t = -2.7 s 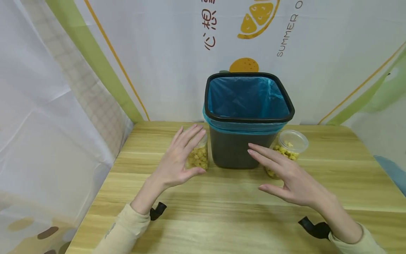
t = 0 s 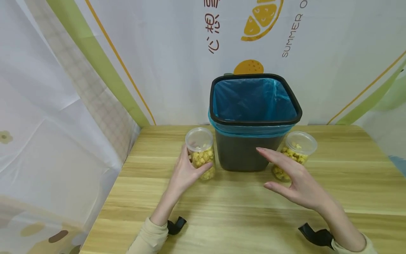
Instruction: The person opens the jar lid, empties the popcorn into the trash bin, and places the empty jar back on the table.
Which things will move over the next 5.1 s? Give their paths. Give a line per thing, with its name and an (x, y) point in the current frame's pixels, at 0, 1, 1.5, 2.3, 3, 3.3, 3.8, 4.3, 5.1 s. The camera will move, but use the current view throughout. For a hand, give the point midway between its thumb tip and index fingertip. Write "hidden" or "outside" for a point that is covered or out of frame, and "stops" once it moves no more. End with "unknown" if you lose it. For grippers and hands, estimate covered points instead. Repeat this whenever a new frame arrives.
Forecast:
clear plastic jar: (201, 154) (216, 159) (231, 170) (233, 177) (232, 178) (231, 178) (229, 176) stops
clear round plastic lid: (199, 139) (222, 146) (247, 163) (260, 176) (259, 177) (259, 177) (257, 176) stops
yellow popcorn: (203, 160) (213, 167) (225, 174) (232, 178) (232, 179) (232, 179) (229, 178) stops
left hand: (199, 152) (216, 161) (228, 171) (235, 178) (234, 179) (233, 180) (232, 178) stops
right hand: (260, 169) (261, 170) (261, 171) (255, 176) (254, 178) (253, 180) (252, 181) (251, 179) (252, 174)

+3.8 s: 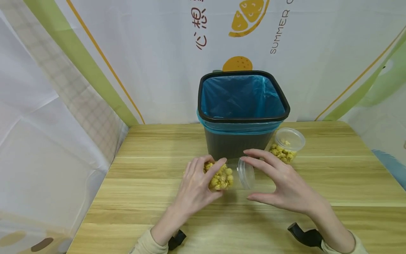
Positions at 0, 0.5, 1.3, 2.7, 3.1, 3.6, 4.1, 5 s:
clear plastic jar: (219, 175) (218, 174) (217, 174) (217, 174) (218, 174) (221, 172) (218, 168) (211, 163)
clear round plastic lid: (246, 174) (247, 174) (246, 173) (246, 173) (246, 172) (256, 169) (259, 164) (246, 178)
yellow popcorn: (219, 176) (218, 176) (217, 175) (218, 175) (218, 175) (218, 175) (213, 171) (205, 166)
left hand: (222, 176) (222, 176) (221, 175) (221, 176) (221, 175) (219, 173) (214, 169) (206, 164)
right hand: (242, 179) (240, 177) (241, 172) (241, 176) (242, 179) (249, 169) (254, 163) (240, 178)

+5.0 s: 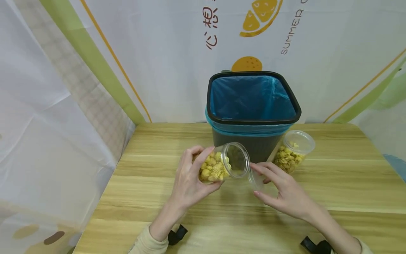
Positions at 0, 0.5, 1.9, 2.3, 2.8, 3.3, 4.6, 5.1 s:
clear plastic jar: (219, 164) (216, 163) (207, 149) (207, 142) (209, 132) (205, 115) (199, 86) (197, 82)
clear round plastic lid: (256, 181) (248, 196) (247, 205) stops
yellow popcorn: (213, 167) (210, 166) (202, 152) (201, 146) (202, 135) (198, 121) (195, 91) (201, 86)
left hand: (214, 165) (212, 164) (203, 150) (202, 142) (203, 131) (199, 115) (197, 86) (204, 82)
right hand: (248, 179) (240, 197) (243, 195) (254, 178) (295, 142) (307, 108) (290, 96) (291, 97)

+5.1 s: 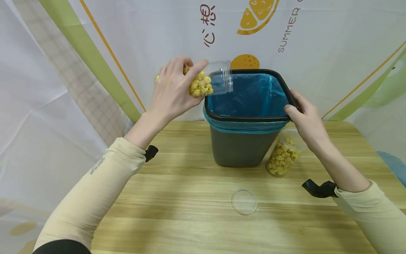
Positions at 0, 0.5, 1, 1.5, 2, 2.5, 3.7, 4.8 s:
clear plastic jar: (195, 80) (197, 78) (203, 75) (206, 72) (209, 71) (211, 69) (217, 65) (235, 64)
yellow popcorn: (199, 84) (208, 84) (215, 83) (218, 84) (222, 84) (224, 85) hidden hidden
left hand: (202, 80) (206, 77) (209, 72) (215, 67) (217, 66) (220, 68) (227, 68) (239, 71)

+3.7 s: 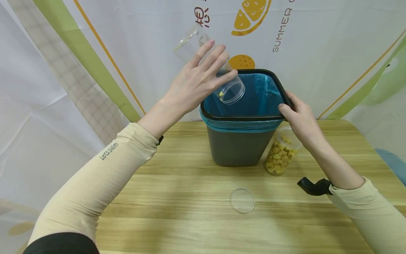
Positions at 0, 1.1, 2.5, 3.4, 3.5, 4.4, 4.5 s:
clear plastic jar: (211, 66) (229, 65) (241, 66) (220, 66) (216, 63) (192, 72) (192, 71)
left hand: (221, 69) (232, 71) (238, 78) (227, 66) (222, 63) (188, 72) (185, 75)

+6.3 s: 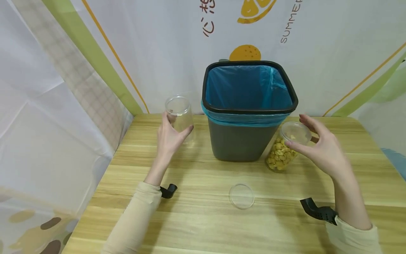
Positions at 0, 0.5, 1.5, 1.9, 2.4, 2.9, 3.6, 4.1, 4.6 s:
clear plastic jar: (181, 120) (188, 128) stops
clear lidded jar of popcorn: (287, 147) (286, 147) (289, 150) (289, 153) (278, 156) (262, 158) (247, 161) (244, 160) (236, 156)
left hand: (179, 118) (185, 126) (185, 128) (178, 121) (178, 120) (208, 135) (246, 167) (242, 161) (237, 157)
right hand: (292, 127) (287, 133) (290, 134) (292, 136) (282, 144) (270, 149) (252, 154) (251, 154) (253, 145)

